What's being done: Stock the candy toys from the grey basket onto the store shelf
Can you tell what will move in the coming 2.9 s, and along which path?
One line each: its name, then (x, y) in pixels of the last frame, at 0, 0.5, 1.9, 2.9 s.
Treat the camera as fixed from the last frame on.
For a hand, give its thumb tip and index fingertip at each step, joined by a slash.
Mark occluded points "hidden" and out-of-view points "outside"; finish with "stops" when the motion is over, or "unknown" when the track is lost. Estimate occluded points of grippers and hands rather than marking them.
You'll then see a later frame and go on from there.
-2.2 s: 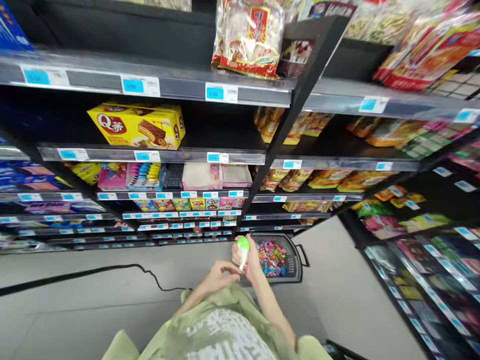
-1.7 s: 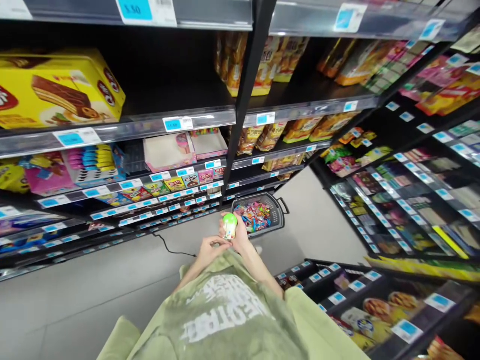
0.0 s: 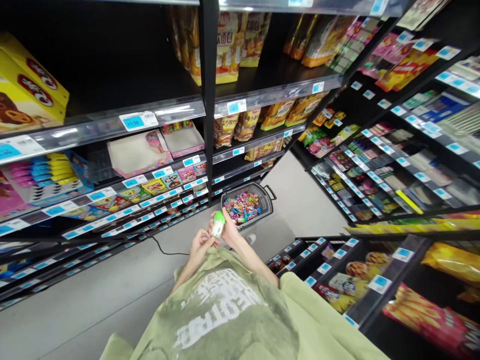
white candy bottle with green cap: (217, 224) (218, 226) (207, 221) (205, 228)
left hand: (215, 236)/(208, 238) (218, 239)/(209, 240) (206, 231)/(203, 229) (204, 233)/(202, 221)
right hand: (224, 206)/(213, 215) (223, 209)/(215, 218) (210, 216)/(210, 218) (206, 234)/(207, 225)

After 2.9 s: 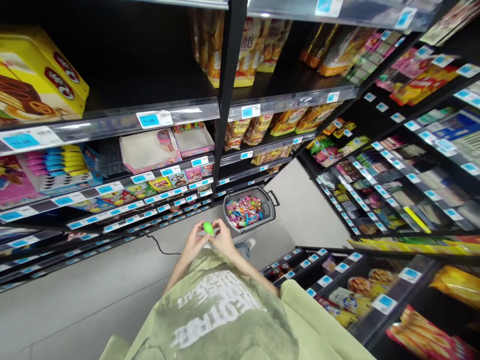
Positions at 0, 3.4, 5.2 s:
white candy bottle with green cap: (209, 230) (116, 159) (115, 152)
left hand: (208, 234)/(206, 222) (119, 165)/(112, 152) (215, 245)/(212, 245)
right hand: (209, 236)/(211, 227) (211, 269)/(204, 266) (220, 247)/(218, 245)

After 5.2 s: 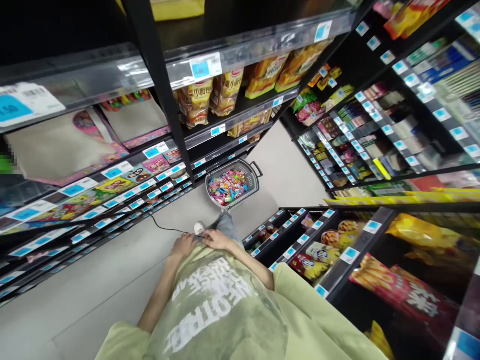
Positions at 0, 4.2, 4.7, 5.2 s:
pink candy bottle with red cap: hidden (236, 213) (205, 221) (187, 237)
left hand: (198, 240)/(196, 238) (221, 222)/(221, 223) (199, 223)/(196, 223) (179, 233)/(179, 228)
right hand: (203, 241)/(201, 238) (233, 213)/(237, 216) (209, 218)/(211, 224) (192, 236)/(194, 243)

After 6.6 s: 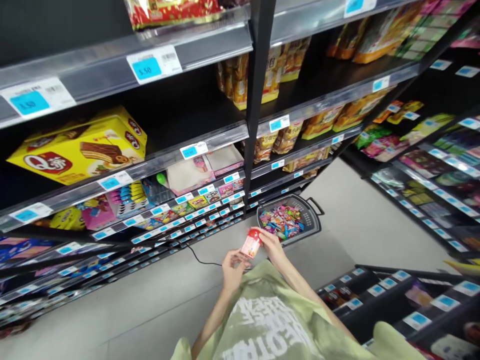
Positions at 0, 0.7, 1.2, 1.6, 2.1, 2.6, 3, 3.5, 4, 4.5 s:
pink candy bottle with red cap: (252, 243) (251, 244) (259, 246) (258, 249) (259, 250) (258, 249) (250, 251) (231, 252) (214, 258) (234, 232)
left hand: (248, 259)/(243, 254) (238, 244)/(241, 261) (249, 253)/(256, 273) (247, 252)/(253, 269) (250, 255)/(254, 268) (246, 253)/(249, 265) (240, 254)/(246, 266) (229, 268)/(239, 271) (211, 271)/(223, 275) (219, 237)/(231, 241)
right hand: (258, 234)/(252, 229) (254, 256)/(250, 231) (261, 235)/(256, 241) (261, 236)/(257, 242) (261, 236)/(257, 243) (259, 250)/(253, 233) (249, 262)/(246, 237) (222, 253)/(230, 248) (205, 259)/(210, 255) (234, 226)/(232, 224)

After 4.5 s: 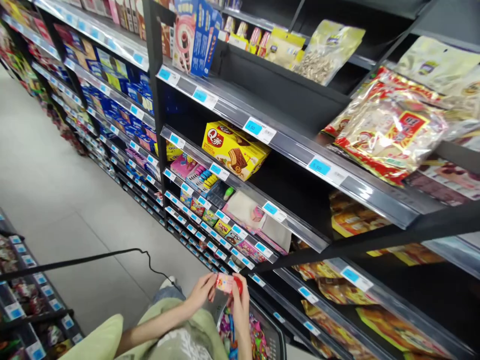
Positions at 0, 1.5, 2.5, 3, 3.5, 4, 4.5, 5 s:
left hand: (219, 272)/(217, 286) (215, 217)/(222, 206) (212, 216)/(220, 206) (213, 215)/(220, 205) (212, 213)/(221, 203) (214, 212)/(223, 204) (217, 213)/(225, 200) (214, 272)/(213, 280)

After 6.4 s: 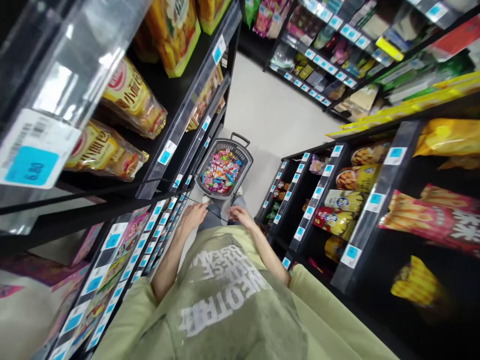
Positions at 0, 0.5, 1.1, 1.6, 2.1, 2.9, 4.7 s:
blue candy toy: hidden hidden (230, 177) (230, 177) (230, 174) (233, 184) (254, 174)
left hand: (206, 210)/(208, 206) (226, 197)/(227, 196) (229, 179)/(230, 179) (227, 182)/(228, 181) (232, 177)/(233, 177) (231, 188)/(232, 188) (266, 186)/(256, 180)
right hand: (231, 209)/(229, 209) (241, 204)/(240, 206) (239, 208)/(239, 212) (239, 196)/(237, 202) (239, 194)/(236, 201) unknown

